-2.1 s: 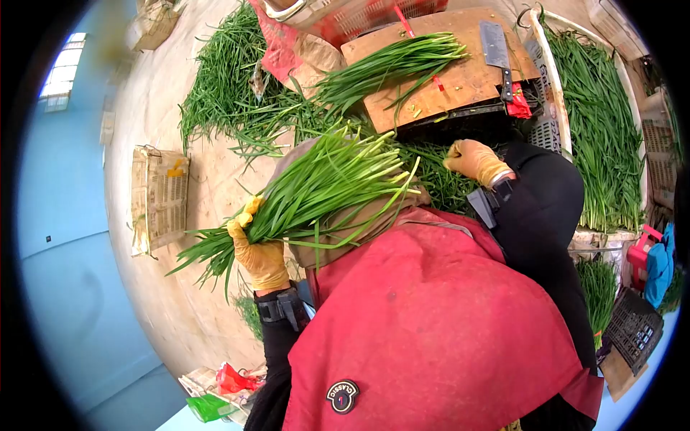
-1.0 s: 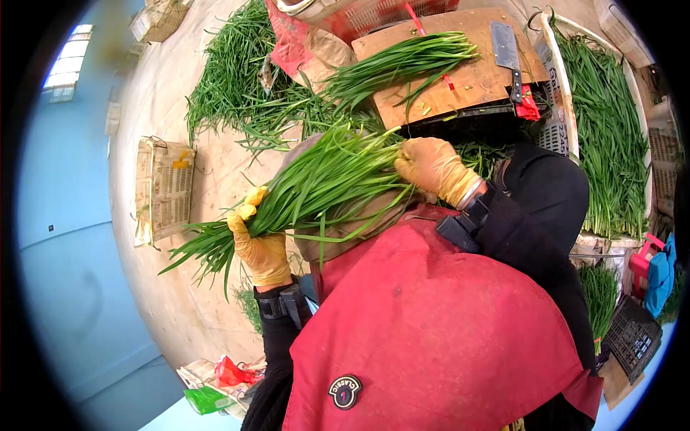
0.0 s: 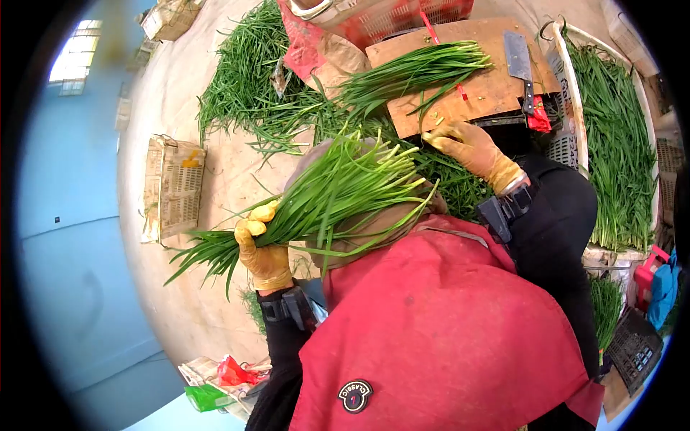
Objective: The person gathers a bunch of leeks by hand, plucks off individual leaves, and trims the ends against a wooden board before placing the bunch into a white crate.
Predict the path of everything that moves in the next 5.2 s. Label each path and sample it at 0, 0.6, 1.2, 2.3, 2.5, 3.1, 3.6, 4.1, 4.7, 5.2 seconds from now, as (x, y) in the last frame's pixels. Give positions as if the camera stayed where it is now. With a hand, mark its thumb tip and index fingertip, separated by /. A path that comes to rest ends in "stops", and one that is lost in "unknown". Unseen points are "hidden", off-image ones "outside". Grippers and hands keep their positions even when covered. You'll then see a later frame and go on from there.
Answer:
bunch of green leeks: (321, 203) (322, 207) (334, 208) (364, 250) (366, 254) (360, 258) (360, 260) (359, 261) (362, 257) (361, 252)
left hand: (238, 235)/(258, 232) (233, 247)/(260, 243) (247, 265)/(275, 261) (319, 335)/(330, 321) (326, 339)/(335, 327) (328, 342)/(338, 328) (329, 339)/(338, 326) (325, 335)/(334, 326) (326, 333)/(335, 326) (321, 330)/(327, 319)
right hand: (432, 148)/(430, 143) (437, 155)/(437, 151) (441, 164)/(447, 163) (428, 156)/(416, 147) (431, 168)/(433, 182) (434, 188)/(442, 187) (423, 187)/(444, 195) (459, 188)/(468, 183) (437, 218)/(447, 213) (472, 185)/(465, 174)

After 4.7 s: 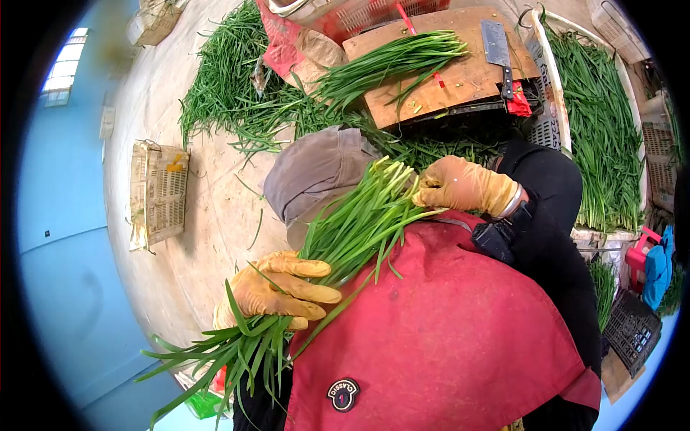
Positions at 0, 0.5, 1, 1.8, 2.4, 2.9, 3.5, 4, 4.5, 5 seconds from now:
bunch of green leeks: (340, 242) (339, 238) (342, 238) (341, 238) (341, 232) (361, 67) (364, 217) (351, 213) (367, 209) (365, 216)
left hand: (308, 322)/(316, 314) (302, 319)/(308, 308) (304, 318)/(313, 306) (309, 313)/(312, 307) (294, 310)/(306, 304) (303, 33)/(336, 66) (336, 297)/(365, 276) (226, 213)/(226, 191) (371, 165)/(371, 165) (374, 166)/(372, 167)
right hand: (416, 202)/(427, 197) (451, 168)/(443, 157) (401, 200)/(392, 195) (402, 201)/(398, 200) (460, 149)/(459, 145) (454, 158)/(435, 178) (424, 135)/(395, 133) (390, 122)/(362, 114) (408, 137)/(383, 114) (398, 150)/(382, 128)

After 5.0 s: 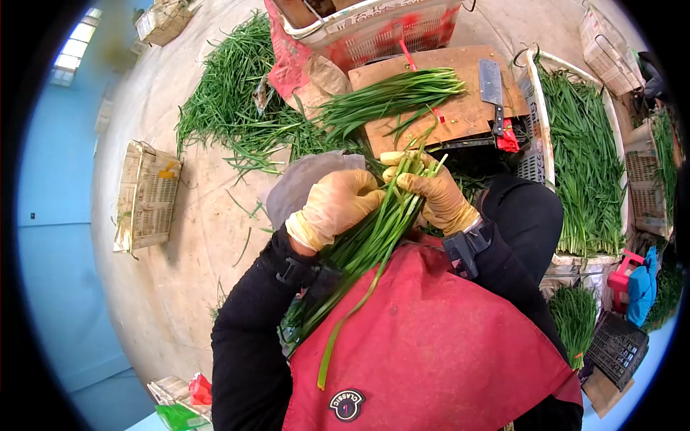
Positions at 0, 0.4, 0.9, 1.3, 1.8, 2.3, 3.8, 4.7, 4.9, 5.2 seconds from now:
bunch of green leeks: (369, 237) (366, 239) (366, 241) (367, 243) (357, 255) (364, 245) (374, 235) (373, 241) (375, 240) (380, 237)
left hand: (380, 192)/(376, 193) (381, 190)/(379, 191) (373, 184)/(375, 191) (371, 181)/(371, 191) (332, 179)/(335, 181) (373, 192)/(370, 194) (392, 195)/(389, 187) (333, 162)/(337, 153) (363, 216)/(366, 204) (366, 221)/(364, 216)
right hand: (404, 179)/(389, 158) (399, 181)/(389, 159) (403, 187)/(389, 165) (407, 182)/(394, 167) (403, 186)/(394, 173) (409, 171)/(398, 166) (414, 171)/(406, 165) (441, 167)/(431, 160) stops

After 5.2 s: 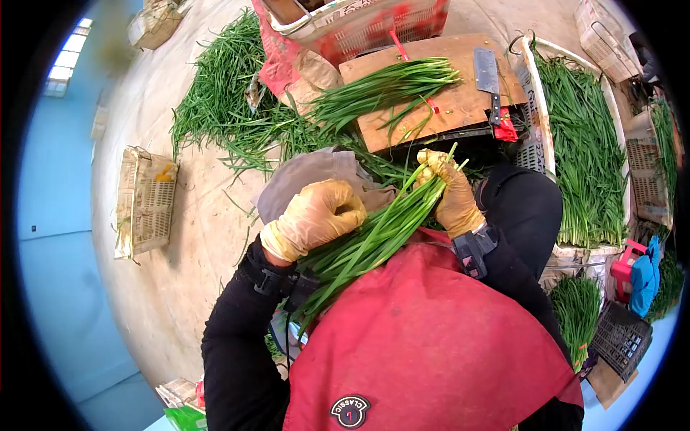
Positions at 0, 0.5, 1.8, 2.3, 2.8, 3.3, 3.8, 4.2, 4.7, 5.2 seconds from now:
bunch of green leeks: (374, 235) (373, 237) (378, 234) (379, 235) (374, 239) (408, 209) (395, 205) (398, 207) stops
left hand: (358, 220)/(356, 215) (353, 217)/(361, 203) (365, 222)/(363, 217) (366, 224)/(361, 224) (321, 217)/(331, 173) (422, 180)/(444, 190) (420, 192)/(430, 180) (415, 181)/(417, 175) (405, 178)/(407, 184) (424, 201)/(427, 195)
right hand: (438, 159)/(425, 154) (437, 161)/(426, 155) (440, 160)/(426, 154) (439, 161)/(428, 152) (444, 155)/(432, 152) (516, 124)/(471, 100) (497, 124)/(468, 118) (431, 181)/(420, 162) (441, 176)/(424, 156) (441, 183)/(426, 159)

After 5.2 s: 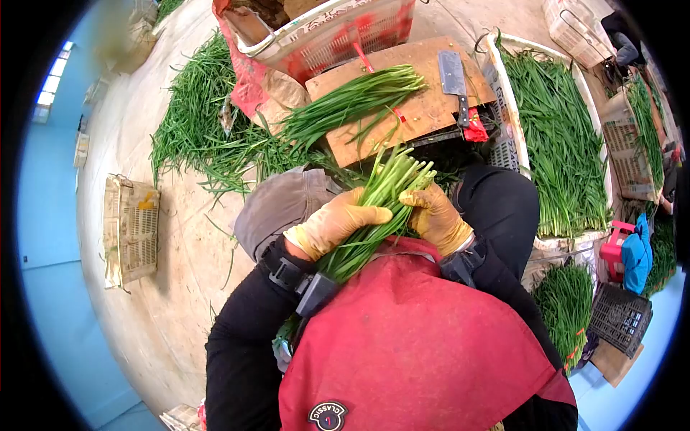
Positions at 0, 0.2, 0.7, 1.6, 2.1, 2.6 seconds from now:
left hand: (389, 214)/(394, 207) (386, 205)/(400, 214) (385, 212)/(396, 213) (378, 203)/(394, 213) (387, 201)/(401, 208) (386, 198)/(397, 197)
right hand: (406, 194)/(390, 171) (413, 184)/(401, 159) (398, 185)/(408, 185) (474, 164)/(468, 165) (399, 149)/(385, 137) (420, 177)/(390, 174)

